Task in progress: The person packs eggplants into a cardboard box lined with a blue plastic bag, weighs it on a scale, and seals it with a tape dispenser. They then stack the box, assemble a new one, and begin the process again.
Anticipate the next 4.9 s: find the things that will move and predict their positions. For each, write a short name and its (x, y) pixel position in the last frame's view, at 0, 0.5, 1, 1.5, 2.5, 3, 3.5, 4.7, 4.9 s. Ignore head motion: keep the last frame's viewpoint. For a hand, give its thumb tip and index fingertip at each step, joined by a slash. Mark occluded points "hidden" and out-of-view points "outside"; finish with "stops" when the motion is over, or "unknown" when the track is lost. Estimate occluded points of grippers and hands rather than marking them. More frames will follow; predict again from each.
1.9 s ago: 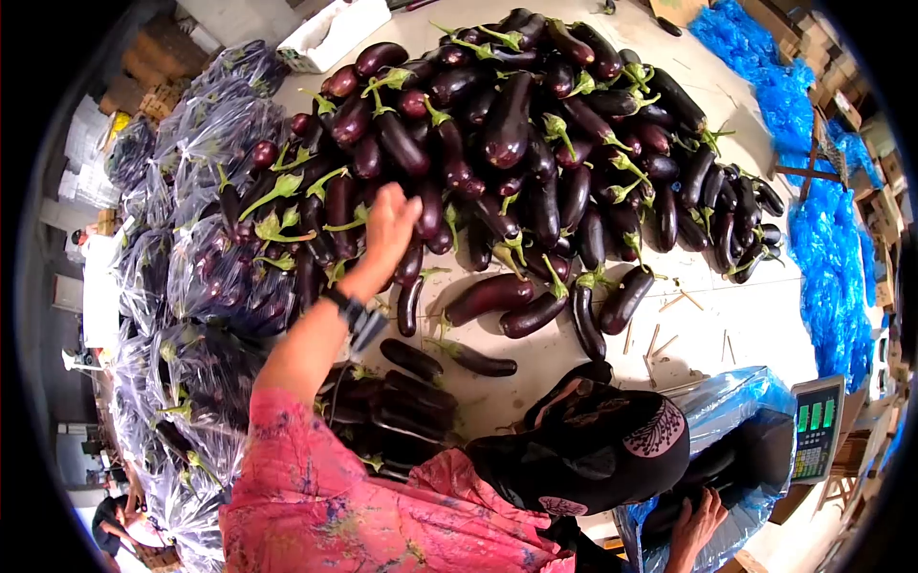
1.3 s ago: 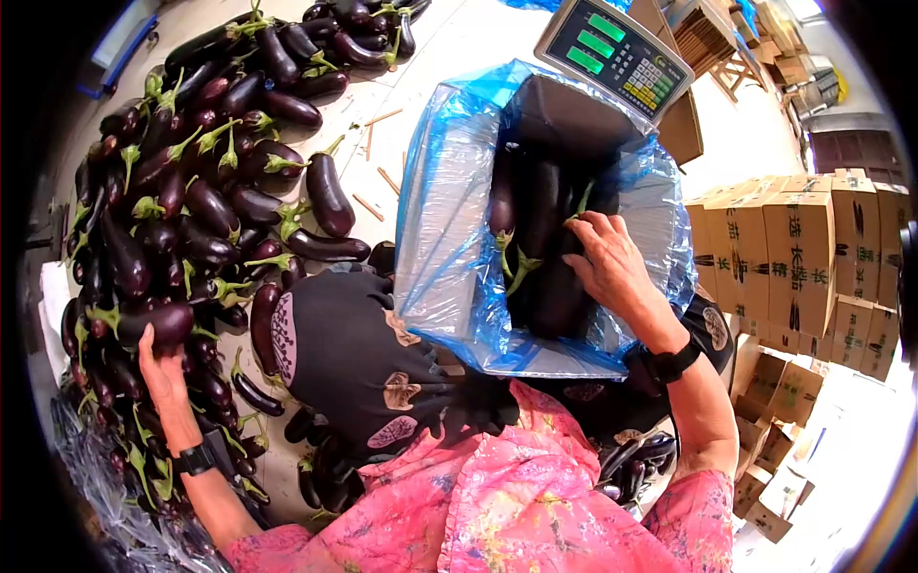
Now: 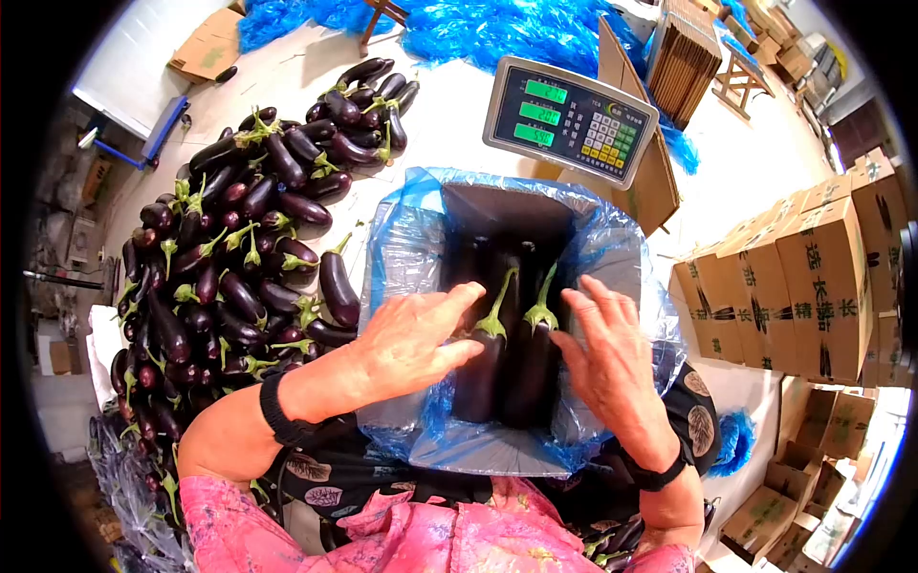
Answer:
blue plastic liner bag: (514, 322) (514, 322) (501, 322) (493, 353) (485, 391) (493, 406) (502, 377) (509, 342) (511, 340)
left hand: (474, 349)/(476, 290) (423, 217)/(411, 153) (428, 192)/(430, 169) (421, 374)/(433, 362) (379, 453)/(415, 387) (403, 403)/(411, 397) (499, 353)/(514, 304) (486, 378)/(485, 372) (507, 350)/(508, 349)
right hand: (565, 338)/(573, 292) (621, 262)/(644, 226) (629, 210)/(631, 208) (543, 419)/(540, 412) (557, 475)/(580, 421) (599, 442)/(588, 436) (526, 339)/(523, 319) (526, 304)/(506, 289) (506, 291)/(491, 275)

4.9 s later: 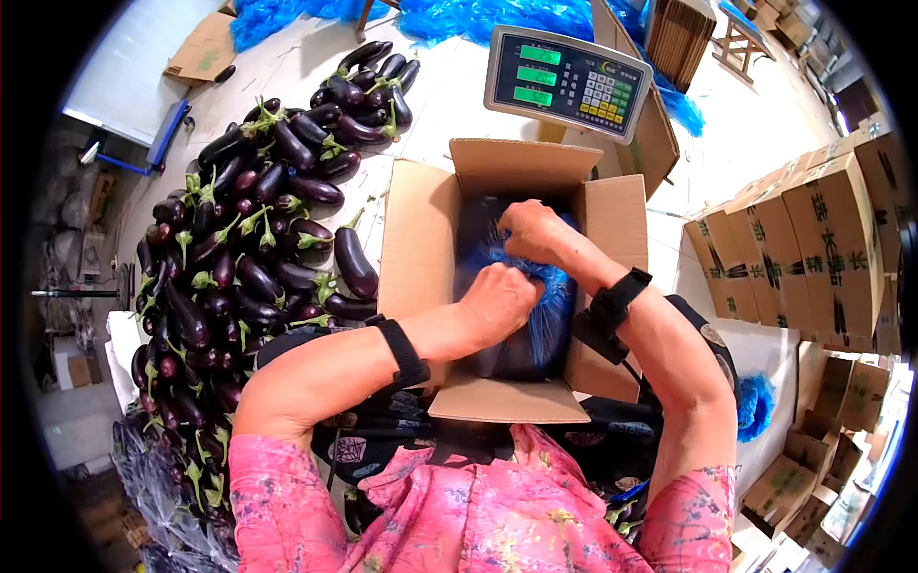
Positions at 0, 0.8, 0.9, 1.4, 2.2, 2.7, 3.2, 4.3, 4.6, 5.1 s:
blue plastic liner bag: (522, 286) (514, 289) (512, 301) (510, 315) (505, 330) (505, 330) (505, 330) hidden hidden hidden
cardboard box: (515, 279) (515, 279) (515, 279) (513, 289) (513, 283) (488, 282) (476, 252) (504, 253) (506, 256) (522, 263)
left hand: (519, 301)/(521, 300) (510, 293)/(521, 288) (517, 236)/(540, 215) (501, 240)/(527, 225) (508, 349)/(523, 273) (501, 345)/(516, 277) (411, 196)/(405, 150) (523, 194)/(514, 138) (522, 192)/(511, 141) (547, 185)/(549, 146)
right hand: (516, 245)/(501, 232) (520, 308)/(504, 285) (517, 291)/(512, 276) (527, 312)/(513, 278) (540, 352)/(549, 302) (496, 401)/(553, 304) (502, 364)/(515, 288) (508, 360)/(515, 276) (602, 360)/(623, 278) (664, 357)/(684, 329)

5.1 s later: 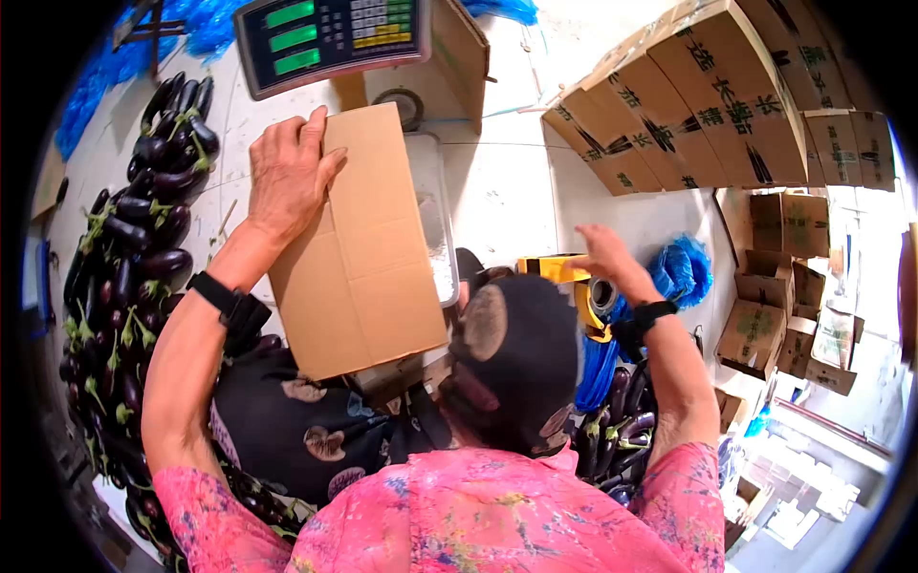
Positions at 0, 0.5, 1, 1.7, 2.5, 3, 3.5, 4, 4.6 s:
cardboard box: (359, 244) (348, 244) (359, 235) (359, 235) (359, 235) (359, 235) (359, 235) (359, 235) (324, 239)
yellow tape dispenser: (567, 275) (556, 271) (501, 159) (287, 196) (293, 232) (304, 226) stops
left hand: (337, 153)/(322, 110) (333, 148)/(325, 110) (318, 139)/(287, 82) (218, 171)/(240, 192) (226, 253)/(233, 263) (280, 241)/(281, 245) (312, 245)/(310, 248) (298, 230)/(296, 222) (332, 142)/(324, 110)
right hand: (567, 266)/(578, 227) (556, 280)/(560, 261) (479, 214)/(513, 131) (351, 230)/(322, 148) (357, 232)/(329, 185) (361, 241)/(337, 185) (363, 243)/(335, 186) (368, 238)/(337, 184) (371, 235)/(344, 189)

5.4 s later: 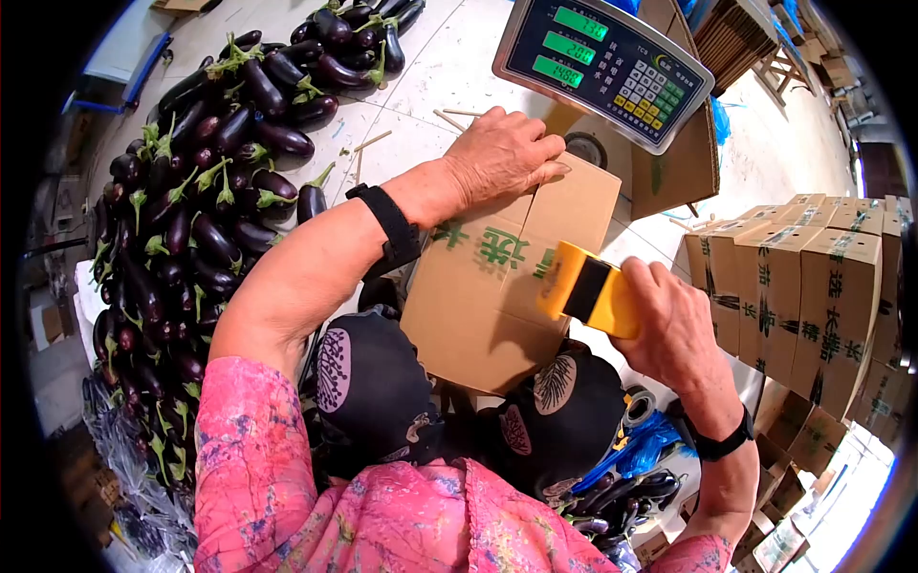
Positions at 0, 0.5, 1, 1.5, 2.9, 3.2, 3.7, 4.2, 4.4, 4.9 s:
cardboard box: (505, 269) (510, 262) (526, 259) (500, 234) (470, 218) (476, 215) (516, 247) (458, 220) (459, 219) (466, 214)
yellow tape dispenser: (591, 291) (620, 313) (619, 321) (528, 238) (595, 305) (557, 280) (593, 283) (444, 195) (473, 213) (573, 277)
left hand: (554, 172)/(550, 151) (556, 174)/(560, 146) (487, 183)/(511, 198) (419, 157)/(444, 161) (420, 143)/(423, 143) (421, 147)/(437, 157) (455, 170)/(477, 183) (437, 129)/(430, 130) (428, 134)/(418, 130) (428, 125)/(414, 136)
right hand: (621, 324)/(629, 275) (628, 336)/(638, 299) (618, 336)/(630, 299) (575, 271)/(584, 236) (602, 331)/(620, 301) (559, 297)/(571, 267) (605, 319)/(629, 283) (499, 230)/(504, 197) (510, 250)/(534, 204) (578, 306)/(607, 282)

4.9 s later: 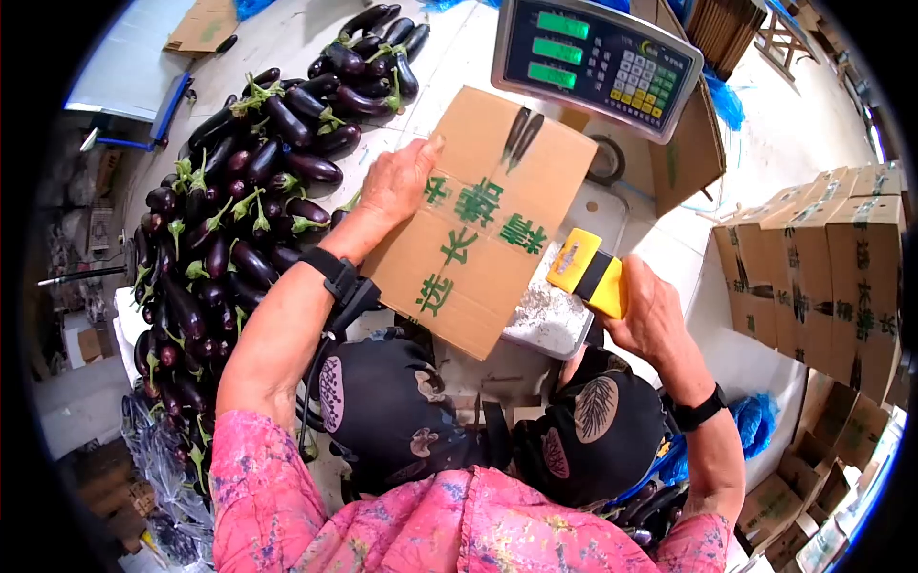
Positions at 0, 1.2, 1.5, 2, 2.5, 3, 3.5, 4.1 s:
cardboard box: (480, 222) (517, 238) (575, 274) (512, 294) (526, 253) (559, 272) stops
yellow tape dispenser: (590, 274) (659, 280) (736, 254) (564, 204) (729, 235) (706, 297) (639, 199) (535, 224)
left hand: (436, 142)/(428, 154) (503, 176)/(502, 126) (579, 296)/(612, 235) (430, 272)/(448, 292) (432, 155)/(437, 160) (500, 158)/(497, 146) (556, 118)/(587, 174) (453, 179)/(460, 203)
right hand: (598, 303)/(624, 276) (652, 290)/(673, 276) (745, 246)/(725, 229) (559, 191)/(557, 194) (756, 211)/(705, 193) (720, 290)/(702, 272) (591, 275)/(652, 192) (532, 292)/(574, 224)

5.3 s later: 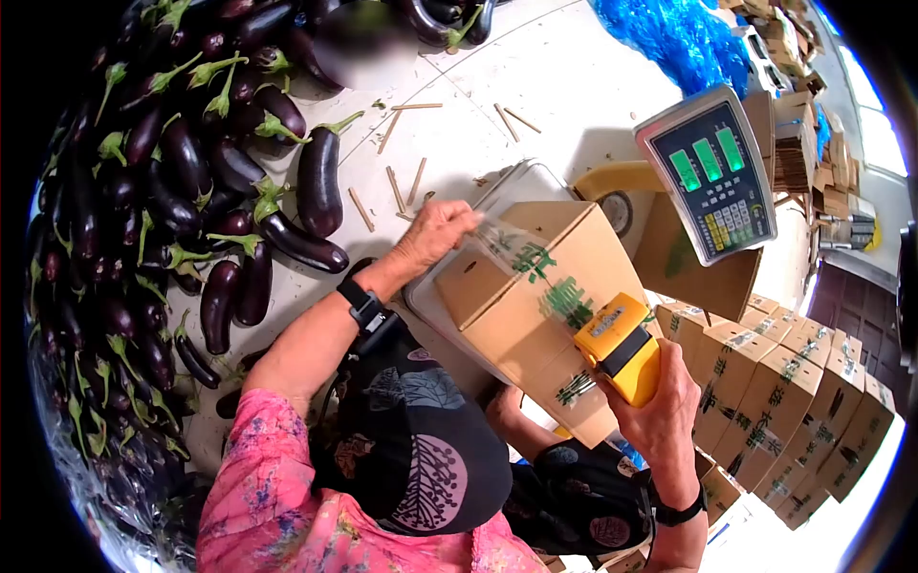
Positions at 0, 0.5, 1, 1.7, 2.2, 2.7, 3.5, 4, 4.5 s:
cardboard box: (548, 308) (548, 308) (548, 308) (552, 322) (577, 334) (585, 345) (598, 354) stops
yellow tape dispenser: (621, 348) (621, 350) (627, 357) (632, 357) (650, 426) (621, 402) (594, 404) (599, 423) (605, 381)
left hand: (480, 216)/(467, 236) (477, 229)/(464, 228) (521, 195)/(519, 195) (610, 258)/(621, 203) (609, 238)/(613, 192) (617, 240)/(615, 191) (617, 242)/(617, 193) (622, 241)/(616, 191) (616, 235)/(611, 188)
right hand: (605, 383)/(649, 349) (603, 382)/(645, 348) (612, 384)/(652, 347) (627, 396)/(667, 360) (642, 442)/(669, 424) (608, 412)/(637, 397) (588, 413)/(606, 406) (594, 437)/(613, 427) (587, 377)/(594, 370)

